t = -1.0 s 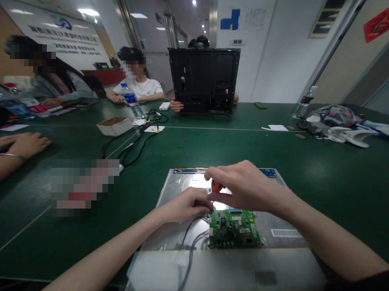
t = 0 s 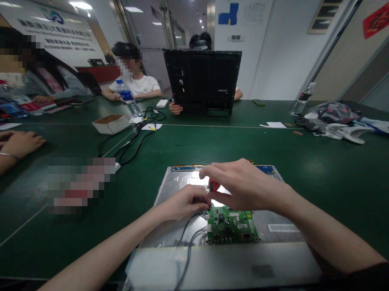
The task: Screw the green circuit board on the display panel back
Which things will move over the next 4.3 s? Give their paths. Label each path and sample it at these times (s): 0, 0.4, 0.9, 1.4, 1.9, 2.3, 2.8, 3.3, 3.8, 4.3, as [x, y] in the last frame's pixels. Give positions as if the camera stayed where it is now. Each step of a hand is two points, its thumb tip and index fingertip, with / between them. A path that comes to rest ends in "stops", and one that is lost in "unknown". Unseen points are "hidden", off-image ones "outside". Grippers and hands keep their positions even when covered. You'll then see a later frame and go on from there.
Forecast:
right hand: [210, 193]/[204, 184] [213, 192]/[207, 185] [215, 190]/[209, 184] [215, 193]/[207, 184] [213, 195]/[207, 184] [211, 193]/[207, 185] [214, 193]/[208, 187] [216, 196]/[208, 189] [214, 194]/[210, 189] [208, 198]/[207, 192]

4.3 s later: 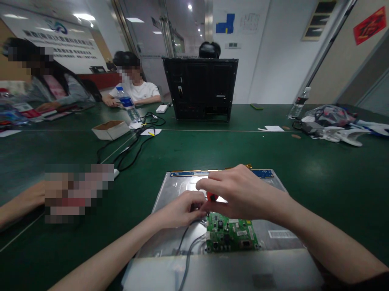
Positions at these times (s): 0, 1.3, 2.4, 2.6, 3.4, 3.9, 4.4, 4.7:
right hand: [206, 204]/[205, 198] [212, 201]/[211, 194] [214, 201]/[210, 196] [208, 201]/[211, 194] [219, 207]/[208, 203] [215, 205]/[208, 196] [214, 207]/[206, 200] [211, 204]/[211, 197]

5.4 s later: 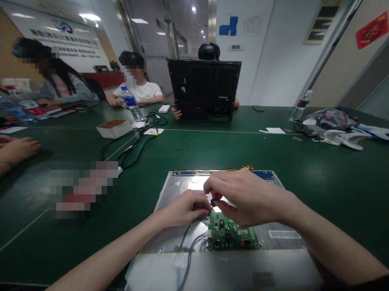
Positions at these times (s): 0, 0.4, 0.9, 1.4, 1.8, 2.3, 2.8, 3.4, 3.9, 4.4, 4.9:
right hand: [219, 203]/[211, 198] [218, 204]/[214, 198] [210, 206]/[214, 194] [214, 201]/[213, 193] [207, 203]/[214, 194] [209, 199]/[210, 194] [207, 198]/[210, 196] [213, 200]/[211, 195] [211, 206]/[211, 195] [207, 205]/[212, 195] [212, 202]/[210, 193]

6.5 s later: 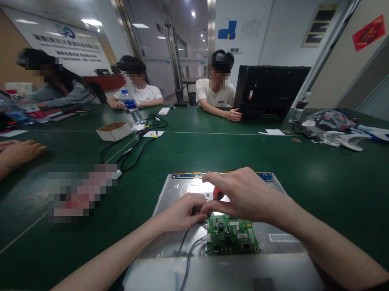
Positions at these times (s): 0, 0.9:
right hand: [208, 204]/[208, 189] [215, 206]/[213, 195]

